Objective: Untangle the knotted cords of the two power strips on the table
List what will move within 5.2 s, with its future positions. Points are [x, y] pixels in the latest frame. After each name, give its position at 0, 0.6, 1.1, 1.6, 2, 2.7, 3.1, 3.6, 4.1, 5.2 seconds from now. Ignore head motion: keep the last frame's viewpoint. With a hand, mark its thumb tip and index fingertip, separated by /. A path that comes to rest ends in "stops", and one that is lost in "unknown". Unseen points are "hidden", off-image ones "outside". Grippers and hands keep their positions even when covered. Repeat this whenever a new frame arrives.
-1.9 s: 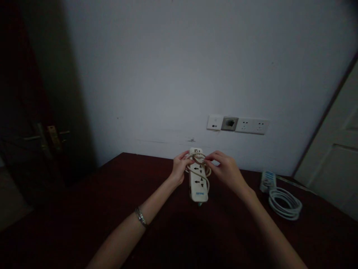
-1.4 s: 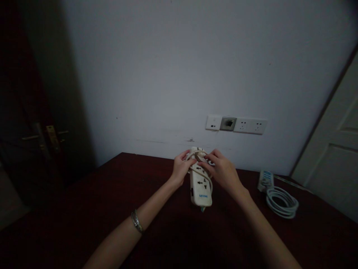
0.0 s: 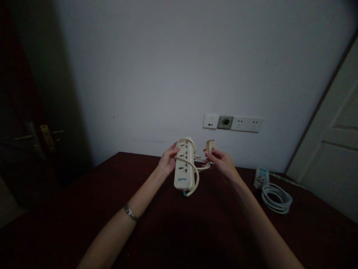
cream power strip with cord: [185, 164] [188, 177] [195, 189] [191, 142] [175, 145] [187, 159] [192, 155] [197, 150] [191, 149] [184, 159]
left hand: [181, 150]/[181, 143] [184, 159]/[186, 150] [185, 167]/[191, 155] [173, 136]/[173, 133] [166, 140]/[162, 139] [181, 147]/[175, 143] [173, 144]/[177, 142] [196, 157]/[202, 158] [195, 153]/[197, 150] [176, 164]/[180, 161]
right hand: [205, 153]/[205, 154] [205, 154]/[208, 160] [207, 154]/[208, 159] [196, 161]/[194, 165] [203, 153]/[202, 159] [193, 163]/[198, 159] [198, 156]/[205, 156] [206, 151]/[211, 154] [206, 149]/[204, 148] [271, 142]/[273, 141]

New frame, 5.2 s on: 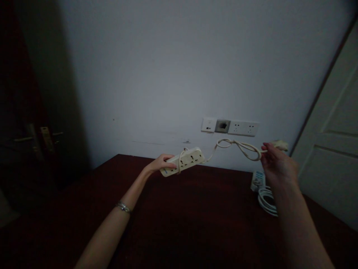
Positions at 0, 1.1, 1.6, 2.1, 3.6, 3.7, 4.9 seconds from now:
cream power strip with cord: [182, 161] [162, 143] [157, 153] [171, 170] [174, 176] stops
left hand: [175, 167]/[179, 164] [161, 145]/[164, 146] [158, 153]/[158, 153] [172, 169]/[172, 170] [177, 184]/[173, 173] [177, 184]/[173, 172] [215, 180]/[217, 165]

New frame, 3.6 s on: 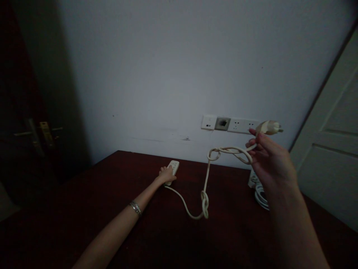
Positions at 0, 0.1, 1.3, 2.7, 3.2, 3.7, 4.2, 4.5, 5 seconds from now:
left hand: [176, 180]/[172, 169] [176, 180]/[171, 168] [212, 174]/[214, 160] [205, 162]/[208, 151] [197, 152]/[199, 148] [197, 153]/[196, 148] [198, 159]/[200, 164] [196, 162]/[197, 169] [194, 165]/[193, 171]
right hand: [256, 134]/[251, 131] [256, 134]/[251, 131] [218, 151]/[219, 146] [209, 166]/[201, 161] [210, 163]/[210, 165] [203, 163]/[202, 164] [204, 162]/[203, 164] [201, 163]/[201, 166] [202, 159]/[204, 163]

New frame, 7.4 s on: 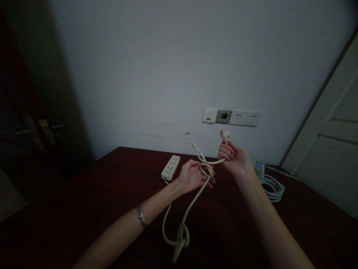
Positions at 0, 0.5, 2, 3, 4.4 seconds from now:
cream power strip with cord: [171, 167] [169, 168] [165, 201] [163, 182] [166, 174]
left hand: [201, 162]/[212, 169] [210, 174]/[207, 180] [182, 164]/[178, 165] [209, 254]/outside [191, 233]/[194, 227]
right hand: [225, 143]/[232, 143] [238, 137]/[246, 141] [232, 157]/[235, 159] [262, 113]/[270, 114] unknown

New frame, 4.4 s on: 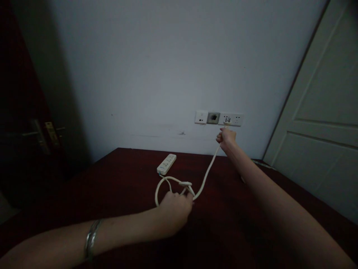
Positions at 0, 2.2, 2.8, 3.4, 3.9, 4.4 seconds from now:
cream power strip with cord: [166, 164] [163, 161] [178, 171] [171, 150] [174, 171] [166, 159]
left hand: [188, 206]/[190, 203] [185, 161]/[194, 146] [192, 164]/[201, 148] [195, 164]/[205, 146] [193, 155]/[197, 139] [186, 143]/[188, 141]

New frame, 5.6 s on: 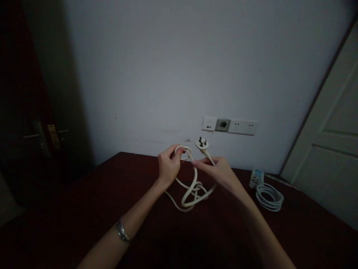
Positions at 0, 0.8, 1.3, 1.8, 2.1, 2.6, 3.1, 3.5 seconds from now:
cream power strip with cord: [178, 181] [171, 175] [169, 180] [168, 181] [171, 170] [169, 173] [166, 176] [168, 173]
left hand: [183, 148]/[185, 150] [180, 144]/[186, 146] [188, 154]/[201, 157] [198, 176]/[206, 171] [205, 175]/[211, 175] [202, 166]/[209, 164] [193, 156]/[195, 150] [197, 164]/[204, 159]
right hand: [193, 163]/[196, 168] [198, 160]/[200, 169] [211, 169]/[218, 179] [212, 183]/[221, 193] [210, 179]/[217, 188] [210, 172]/[215, 175] [207, 172]/[224, 172] [209, 175]/[227, 174]

